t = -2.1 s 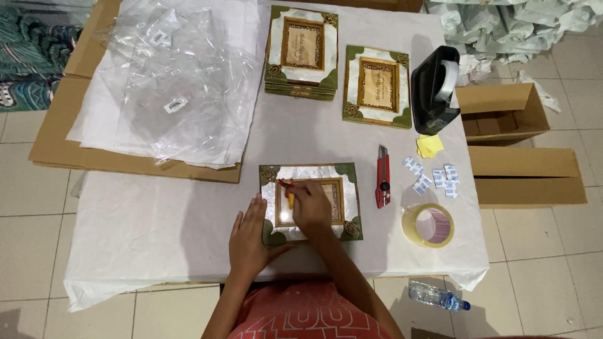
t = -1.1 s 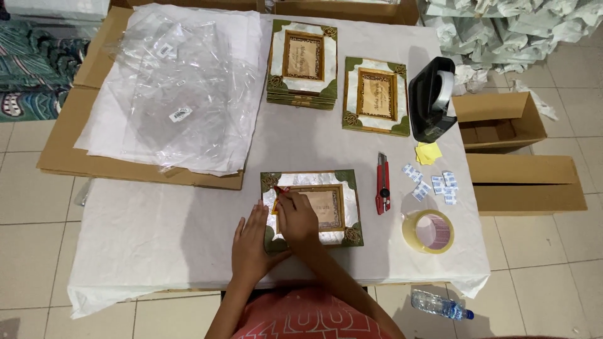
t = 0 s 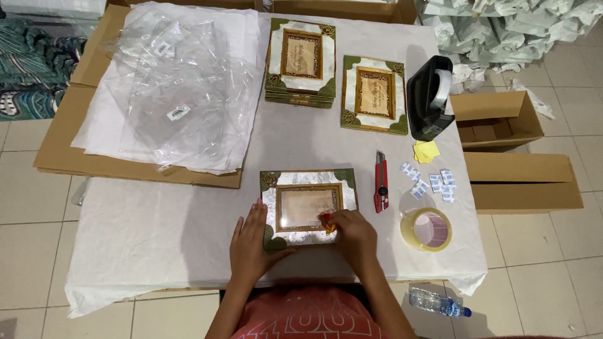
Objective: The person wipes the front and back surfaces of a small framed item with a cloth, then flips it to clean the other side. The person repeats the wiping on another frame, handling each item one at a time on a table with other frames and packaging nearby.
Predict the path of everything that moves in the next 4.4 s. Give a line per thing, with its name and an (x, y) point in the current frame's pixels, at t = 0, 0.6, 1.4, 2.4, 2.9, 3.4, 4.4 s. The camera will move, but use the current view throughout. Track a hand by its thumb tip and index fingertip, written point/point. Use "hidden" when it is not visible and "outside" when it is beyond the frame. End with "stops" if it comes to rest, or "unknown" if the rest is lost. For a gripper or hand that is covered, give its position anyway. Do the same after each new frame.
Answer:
red and yellow cloth: (327, 222) (278, 220) (329, 224) (294, 227) (329, 224) (285, 229) (324, 226)
right hand: (336, 226)/(329, 222) (287, 224)/(281, 224) (336, 227)/(330, 226) (298, 228)/(296, 228) (337, 229)/(329, 228) (288, 229)/(282, 227) (330, 230)/(327, 229)

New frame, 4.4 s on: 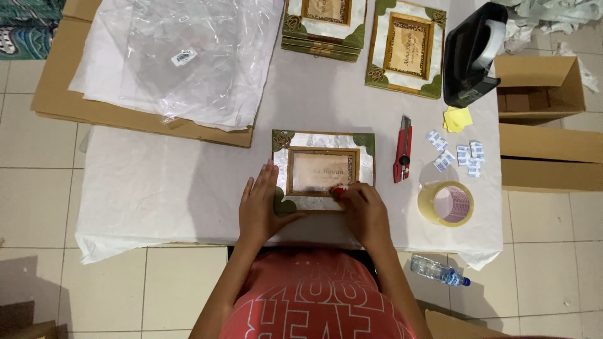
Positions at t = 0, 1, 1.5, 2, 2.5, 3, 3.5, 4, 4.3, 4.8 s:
red and yellow cloth: (338, 193) (293, 200) (342, 198) (306, 204) (305, 215) (322, 208) (311, 215) (328, 210) (288, 206) (322, 207)
left hand: (303, 216)/(276, 165) (300, 214)/(277, 165) (303, 217)/(276, 166) (301, 216)/(276, 167) (296, 226)/(273, 177) stops
right hand: (344, 198)/(342, 197) (299, 204)/(296, 201) (347, 204)/(344, 202) (309, 207)/(309, 207) (306, 217)/(307, 217) (324, 213)/(323, 212) (313, 217)/(313, 217) (331, 211)/(329, 212) (293, 211)/(291, 209) (326, 210)/(325, 208)

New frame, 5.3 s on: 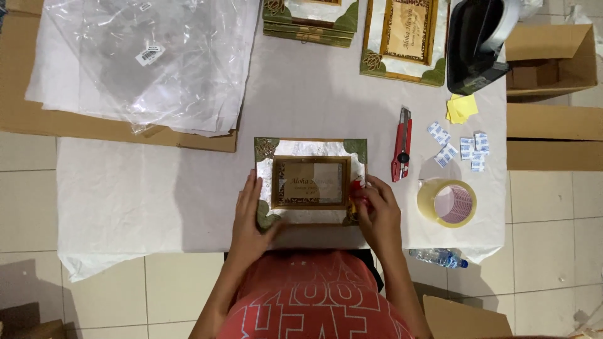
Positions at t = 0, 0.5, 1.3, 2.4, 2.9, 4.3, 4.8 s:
green and white picture frame: (311, 182) (318, 165) (312, 150) stops
red and yellow cloth: (357, 193) (377, 171) (347, 119) (355, 113) (282, 112) (360, 149) (360, 109)
left hand: (287, 220)/(260, 175) (259, 146)/(255, 136) (254, 130)/(254, 114) stops
right hand: (360, 201)/(356, 195) (370, 171)/(373, 170) (334, 131)/(355, 106) (344, 124)/(371, 102) (267, 132)/(282, 98) (347, 170)/(364, 146) (349, 126)/(368, 98)

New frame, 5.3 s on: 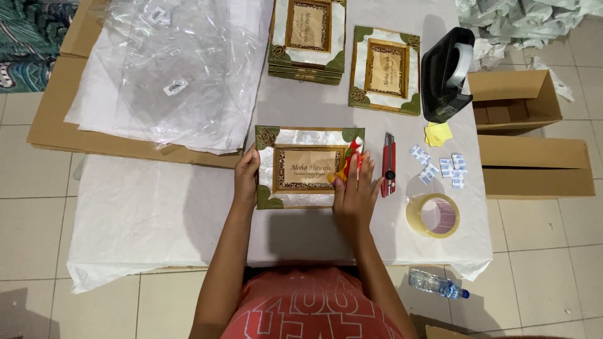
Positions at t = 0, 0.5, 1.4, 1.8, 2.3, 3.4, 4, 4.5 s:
red and yellow cloth: (350, 161) (332, 181) (259, 180) (257, 164) (261, 190) (261, 170) (264, 184) (271, 199)
right hand: (339, 178)/(354, 154) (325, 201)/(336, 179) (248, 205)/(251, 175) (251, 182)/(254, 153) (255, 215)/(259, 187) (260, 187)/(261, 160) (259, 206)/(262, 179) (264, 226)/(267, 199)

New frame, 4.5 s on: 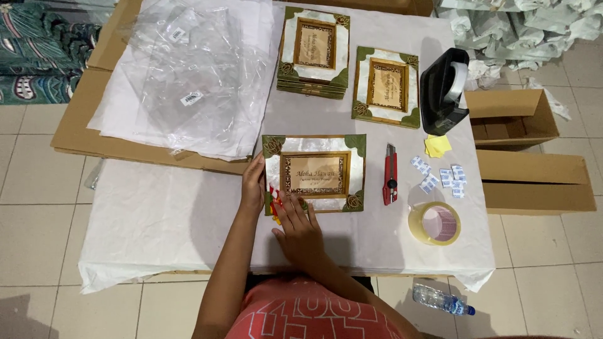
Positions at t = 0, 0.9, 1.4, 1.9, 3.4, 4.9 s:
red and yellow cloth: (277, 203) (268, 163) (266, 178) (269, 197) (292, 198) (320, 169)
right hand: (270, 230)/(273, 203) (262, 180)/(267, 151) (260, 195)/(265, 169) (261, 225)/(266, 197) (274, 226)/(280, 198) (333, 166)/(339, 149)

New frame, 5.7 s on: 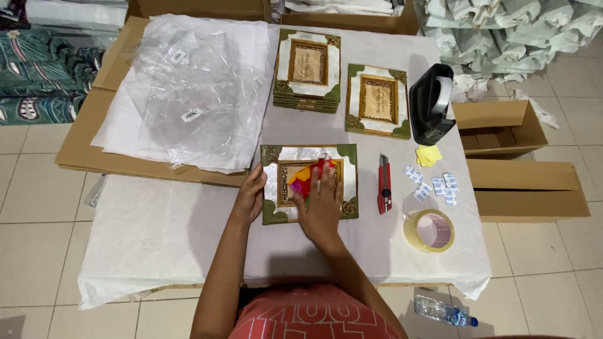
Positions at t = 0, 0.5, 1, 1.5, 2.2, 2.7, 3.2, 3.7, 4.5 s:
red and yellow cloth: (309, 177) (290, 173) (319, 178) (319, 179) (287, 185) (317, 204) (339, 187) (320, 191) (292, 184)
right hand: (295, 192)/(315, 168) (271, 201)/(283, 172) (309, 196)/(323, 172) (308, 196)/(323, 173) (277, 213)/(282, 186) (325, 216)/(321, 201) (346, 194)/(342, 192) (326, 209)/(320, 202) (290, 198)/(291, 196)

